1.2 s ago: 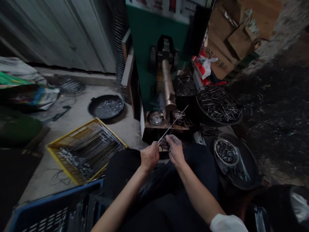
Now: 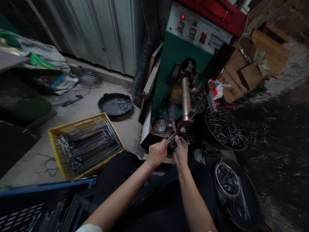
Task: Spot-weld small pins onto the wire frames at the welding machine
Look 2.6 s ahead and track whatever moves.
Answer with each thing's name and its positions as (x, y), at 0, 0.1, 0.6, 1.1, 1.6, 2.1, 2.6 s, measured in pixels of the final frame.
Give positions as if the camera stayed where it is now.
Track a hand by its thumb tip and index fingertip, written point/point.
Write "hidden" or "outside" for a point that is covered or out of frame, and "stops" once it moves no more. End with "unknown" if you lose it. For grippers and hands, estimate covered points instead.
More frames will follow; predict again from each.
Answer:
rectangular wire frame: (178, 131) (177, 131) (178, 131) (186, 126) (186, 142) (78, 159) hidden
left hand: (167, 143)/(166, 146) (167, 142)/(166, 145) (168, 141)/(167, 143) (172, 136)/(170, 138) (162, 146)/(164, 146) (23, 160)/(38, 159) (53, 159)/(58, 159)
right hand: (176, 135)/(176, 138) (176, 135)/(176, 138) (178, 135)/(176, 138) (181, 132)/(180, 138) (151, 190)/(152, 190) (147, 199)/(149, 201) (146, 197)/(149, 198)

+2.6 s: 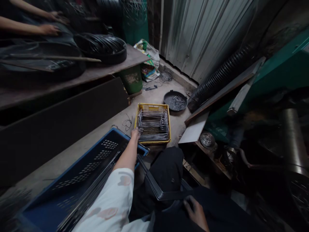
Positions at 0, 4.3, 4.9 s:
rectangular wire frame: hidden (233, 200) (229, 210)
left hand: (139, 124)/(140, 125) (212, 193)/(201, 189) outside
right hand: (184, 200)/(183, 203) (262, 214)/(259, 215) outside

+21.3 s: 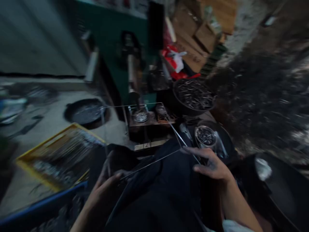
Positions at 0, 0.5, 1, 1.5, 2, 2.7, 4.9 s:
rectangular wire frame: (140, 135) (138, 137) (136, 136) (138, 134) (136, 131) (123, 93) (142, 160)
thin straight metal pin: (178, 135) (140, 133) (140, 133) (141, 130) (140, 130) (126, 94) hidden
left hand: (126, 168)/(123, 157) (110, 179)/(108, 161) (110, 176)/(112, 159) (110, 173)/(111, 155) (111, 171)/(109, 154) (105, 119)/(105, 107) unknown
right hand: (192, 169)/(183, 147) (152, 167)/(139, 152) (156, 165)/(139, 152) (156, 162)/(141, 148) (152, 161)/(139, 146) (142, 111)/(139, 103) (178, 138)/(176, 144)

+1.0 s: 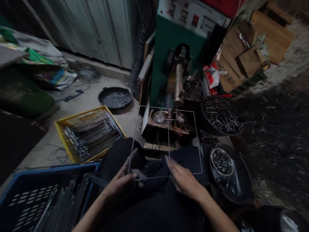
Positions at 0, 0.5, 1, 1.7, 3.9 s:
rectangular wire frame: (166, 141) (168, 139) (167, 137) (165, 97) (164, 166)
thin straight metal pin: (169, 139) (171, 136) (172, 136) (168, 99) hidden
left hand: (138, 173)/(139, 154) (139, 169)/(139, 150) (141, 168)/(138, 148) (144, 116)/(147, 104) unknown
right hand: (175, 177)/(167, 158) (176, 174)/(169, 155) (174, 172)/(169, 153) (175, 118)/(175, 110) (202, 157)/(196, 162)

